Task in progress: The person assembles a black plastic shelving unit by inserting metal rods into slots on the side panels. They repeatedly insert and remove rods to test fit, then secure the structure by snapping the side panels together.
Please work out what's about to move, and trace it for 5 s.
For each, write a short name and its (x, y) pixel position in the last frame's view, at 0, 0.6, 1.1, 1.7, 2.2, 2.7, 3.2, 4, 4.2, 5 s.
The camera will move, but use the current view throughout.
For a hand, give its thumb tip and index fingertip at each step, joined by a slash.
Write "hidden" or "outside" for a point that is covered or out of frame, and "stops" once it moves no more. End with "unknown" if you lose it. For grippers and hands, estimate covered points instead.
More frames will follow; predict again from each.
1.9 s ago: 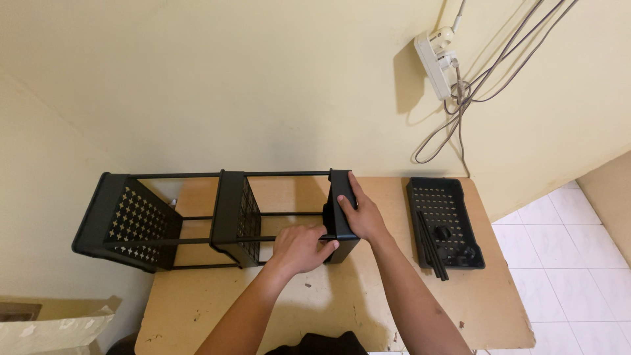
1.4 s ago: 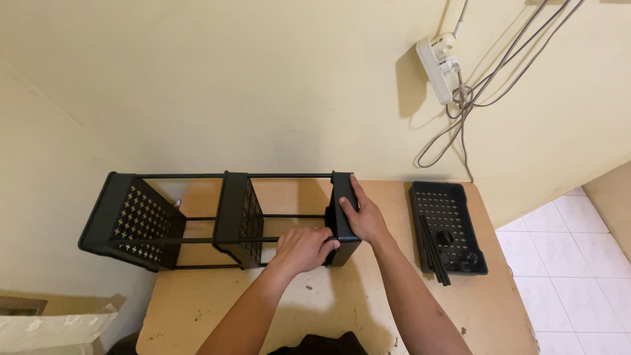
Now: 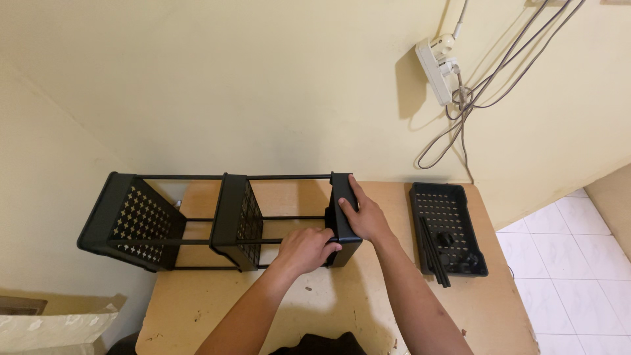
black two-basket rack frame with rods: (226, 221) (224, 221) (225, 218) (225, 220) (231, 221) (235, 230) (241, 239) (228, 242) (230, 248) (229, 248)
black perforated basket with two rods: (342, 219) (342, 219) (342, 217) (343, 217) (343, 219) (348, 226) (357, 229) stops
left hand: (340, 247)/(326, 242) (342, 249)/(323, 246) (344, 249)/(325, 247) (340, 250)/(329, 242) (250, 213)/(213, 193) (247, 231)/(217, 210) (259, 232)/(226, 213) (334, 201)/(324, 200) (340, 200)/(329, 201) (342, 203)/(323, 207)
right hand: (341, 200)/(352, 174) (341, 200)/(351, 173) (341, 198)/(351, 172) (342, 198)/(352, 172) (343, 200)/(354, 173) (349, 208)/(359, 180) (356, 212)/(364, 184) (359, 201)/(358, 190) stops

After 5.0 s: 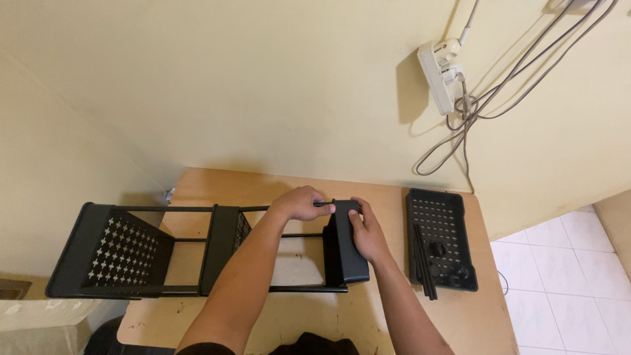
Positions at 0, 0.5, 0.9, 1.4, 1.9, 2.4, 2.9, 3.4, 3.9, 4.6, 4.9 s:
black two-basket rack frame with rods: (217, 249) (216, 251) (217, 248) (216, 250) (216, 252) (214, 250) (216, 249) (219, 251) (219, 251) (231, 242) (233, 246)
left hand: (334, 212)/(315, 214) (335, 210)/(314, 214) (335, 211)/(320, 211) (336, 212)/(318, 213) (340, 213)/(317, 214) (338, 208)/(311, 219) (294, 203)/(285, 191) (193, 302)/(185, 301) (222, 311)/(208, 303) (237, 278)/(238, 277) (234, 266)/(234, 271)
right hand: (353, 212)/(353, 200) (353, 211)/(354, 198) (353, 211)/(354, 199) (354, 211)/(355, 198) (355, 211)/(356, 198) (360, 211)/(360, 199) (367, 218)/(365, 204) (384, 236)/(370, 226) (396, 257)/(384, 246) (322, 309)/(320, 303) (328, 313)/(325, 308)

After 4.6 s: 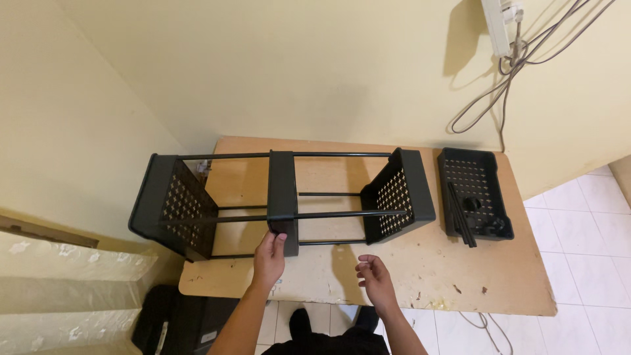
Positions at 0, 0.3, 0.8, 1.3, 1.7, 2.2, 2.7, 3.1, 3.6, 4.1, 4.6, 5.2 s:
black two-basket rack frame with rods: (278, 200) (281, 203) (281, 205) (265, 202) (262, 201) (264, 204) (265, 202) (266, 200) (265, 198) (262, 205) stops
black perforated basket with two rods: (395, 198) (395, 198) (395, 198) (395, 198) (395, 198) (395, 198) (396, 200) (398, 202) (403, 204) (414, 212) (417, 225) (432, 234)
left hand: (283, 235)/(283, 236) (281, 223)/(280, 229) (279, 223)/(278, 232) (263, 226)/(267, 238) (264, 236)/(262, 220) (266, 241)/(271, 234) (274, 239)/(275, 238) (273, 239)/(273, 240) (270, 242)/(262, 230) (294, 264)/(290, 258) (335, 270)/(333, 264) (330, 271)/(338, 271)
right hand: (363, 265)/(359, 260) (368, 269)/(364, 265) (378, 264)/(374, 262) (404, 249)/(398, 249) (431, 237)/(426, 237) (450, 211)/(450, 207) (407, 203)/(432, 181) (411, 205)/(433, 185) (423, 206)/(439, 192) (444, 219)/(459, 199) (468, 229)/(475, 213) (484, 229)/(489, 214)

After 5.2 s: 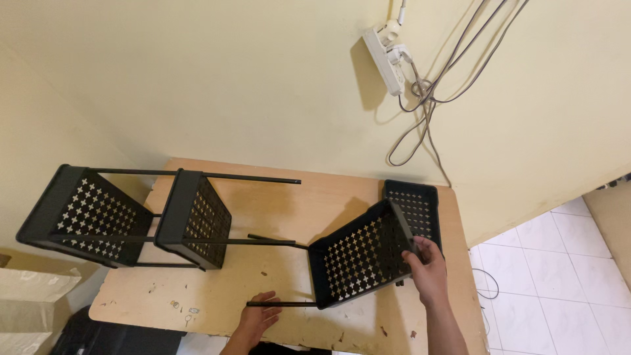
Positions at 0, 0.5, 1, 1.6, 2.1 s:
black perforated basket with two rods: (359, 256) (356, 239) (349, 232) (348, 231) (338, 220)
left hand: (263, 292)/(275, 292) (235, 304)/(238, 305) (276, 281)/(266, 277) (330, 205)/(324, 188) (313, 202)/(305, 196)
right hand: (406, 254)/(414, 239) (384, 235)/(394, 221) (368, 237)/(380, 212) (388, 240)/(393, 229) (380, 211)/(380, 200)

